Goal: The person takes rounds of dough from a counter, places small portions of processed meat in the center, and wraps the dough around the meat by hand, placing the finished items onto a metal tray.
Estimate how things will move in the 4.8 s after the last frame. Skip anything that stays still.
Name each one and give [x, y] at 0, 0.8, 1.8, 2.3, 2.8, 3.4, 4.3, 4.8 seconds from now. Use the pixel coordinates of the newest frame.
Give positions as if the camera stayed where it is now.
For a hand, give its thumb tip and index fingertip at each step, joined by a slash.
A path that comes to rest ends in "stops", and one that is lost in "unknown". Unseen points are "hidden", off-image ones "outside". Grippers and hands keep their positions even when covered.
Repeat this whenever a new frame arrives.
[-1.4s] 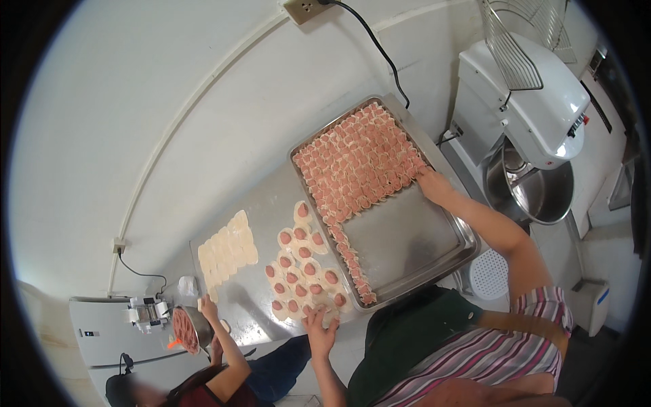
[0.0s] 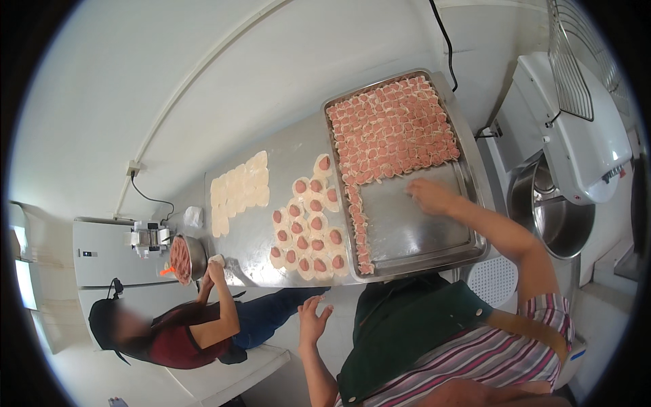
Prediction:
dough round with meat filling: [277, 217] [277, 217] [277, 217] [274, 214] [292, 236] [319, 250] [312, 262] [299, 270]
left hand: [332, 309]/[324, 298] [334, 313]/[326, 304] [287, 264]/[282, 256] [273, 215]/[275, 215] [288, 235]/[298, 226] [311, 247]/[322, 242] [292, 267]/[295, 252] [290, 261]/[294, 250]
right hand: [418, 196]/[408, 189] [387, 199]/[380, 194] [344, 223]/[341, 218] [323, 254]/[319, 243] [304, 235]/[306, 236] [326, 255]/[319, 242] [324, 257]/[318, 248] [308, 280]/[306, 265]

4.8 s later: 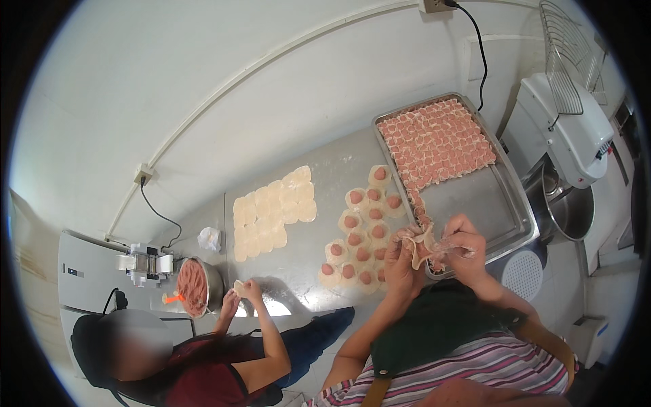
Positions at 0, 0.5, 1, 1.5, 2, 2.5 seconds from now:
dough round with meat filling: [424, 245] [397, 225] [343, 269] [316, 286] [319, 279] [332, 282]
left hand: [406, 242]/[409, 230] [395, 244]/[387, 230] [332, 273]/[327, 261] [319, 295]/[305, 288] [317, 298]/[311, 270] [325, 287]/[328, 265]
right hand: [438, 251]/[438, 233] [420, 239]/[418, 229] [356, 260]/[349, 253] [325, 289]/[326, 279] [331, 292]/[327, 276] [332, 298]/[330, 280]

